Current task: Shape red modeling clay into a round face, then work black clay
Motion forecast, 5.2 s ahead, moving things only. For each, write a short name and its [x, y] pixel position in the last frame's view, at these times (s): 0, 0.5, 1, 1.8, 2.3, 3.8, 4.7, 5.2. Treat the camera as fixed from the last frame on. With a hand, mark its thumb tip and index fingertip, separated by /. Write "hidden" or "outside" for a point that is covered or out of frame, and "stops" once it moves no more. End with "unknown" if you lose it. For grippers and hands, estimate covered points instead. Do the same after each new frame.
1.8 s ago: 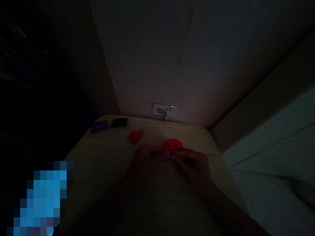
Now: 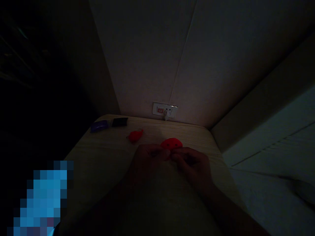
right hand: [172, 156]/[171, 154] [172, 155]/[171, 155] [173, 155]/[172, 154] [172, 155]/[172, 156] [171, 158]/[172, 158] [180, 157]/[182, 162] [169, 159]/[169, 153] [171, 158]/[169, 154]

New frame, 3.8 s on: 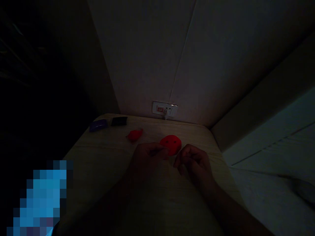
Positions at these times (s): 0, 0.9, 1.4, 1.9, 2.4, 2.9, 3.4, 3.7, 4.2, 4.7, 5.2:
left hand: [169, 149]/[170, 152] [171, 152]/[172, 155] [171, 152]/[171, 155] [170, 151]/[172, 156] [171, 152]/[172, 156] [171, 153]/[171, 156] [169, 150]/[169, 154] [170, 150]/[170, 155] [171, 154]/[171, 156] [171, 155]/[171, 156] [173, 156]/[172, 157]
right hand: [180, 157]/[182, 161] [169, 159]/[169, 152] [171, 157]/[169, 153] [172, 159]/[170, 153] [171, 159]/[171, 154] [172, 159]/[172, 156] [172, 160]/[172, 153] [174, 158]/[173, 154] [174, 158]/[172, 156] [174, 158]/[174, 155] [175, 158]/[175, 156]

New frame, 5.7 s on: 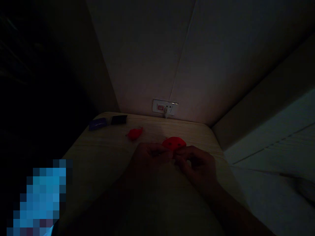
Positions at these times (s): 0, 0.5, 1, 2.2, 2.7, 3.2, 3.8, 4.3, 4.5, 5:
round red clay face: [174, 144] [174, 144] [174, 144] [174, 145] [174, 144] [173, 143] [173, 142] [168, 142] stops
left hand: [173, 155]/[173, 155] [172, 156]/[173, 155] [171, 156]/[171, 156] [172, 155]/[172, 157] [172, 155]/[171, 157] [172, 153]/[171, 154] [172, 153]/[171, 152] [168, 152]/[159, 150] [168, 151]/[152, 143] [171, 153]/[165, 141]

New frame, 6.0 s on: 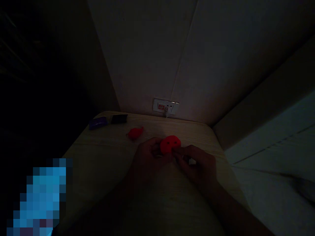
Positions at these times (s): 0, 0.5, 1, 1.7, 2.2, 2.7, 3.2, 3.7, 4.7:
right hand: [176, 154]/[174, 153] [175, 155]/[175, 150] [176, 151]/[176, 147] [176, 152]/[176, 151] [176, 152]/[176, 150] [176, 153]/[176, 152] [177, 152]/[177, 151] [178, 151]/[177, 150] [173, 152]/[175, 148]

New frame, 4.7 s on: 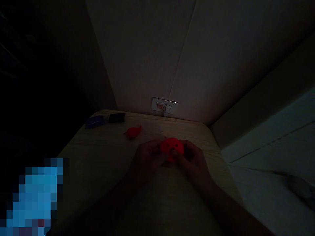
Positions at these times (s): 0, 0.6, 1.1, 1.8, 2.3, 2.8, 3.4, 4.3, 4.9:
round red clay face: [172, 148] [172, 148] [173, 151] [172, 151] [171, 149] [172, 151] [173, 152] [177, 137] [163, 143]
left hand: [173, 154]/[172, 146] [173, 152]/[172, 145] [174, 156]/[174, 146] [175, 152]/[173, 148] [174, 152]/[171, 147] [176, 155]/[173, 149] [177, 157]/[174, 150] [156, 137]/[154, 132] [148, 142]/[144, 140]
right hand: [171, 151]/[172, 147] [177, 147]/[174, 148] [175, 148]/[174, 150] [175, 150]/[173, 151] [174, 150]/[173, 151] [173, 150]/[174, 153] [171, 151]/[174, 155] [182, 138]/[181, 141] [168, 142]/[169, 144]

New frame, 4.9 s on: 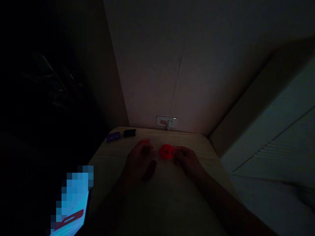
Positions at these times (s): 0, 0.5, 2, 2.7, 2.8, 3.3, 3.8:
dark oblong clay lump: [150, 170] [150, 166] [163, 162] [164, 159] [164, 158] [165, 159] [166, 162]
left hand: [155, 151]/[152, 149] [152, 167]/[154, 165] [171, 164]/[170, 159] [169, 163]/[167, 152] [171, 163]/[163, 149] [169, 163]/[172, 158] [172, 165]/[172, 162]
right hand: [172, 151]/[173, 153] [171, 151]/[172, 153] [172, 161]/[172, 163] [174, 160]/[171, 156] [174, 159]/[172, 152] [178, 158]/[173, 151] [173, 162]/[173, 161]

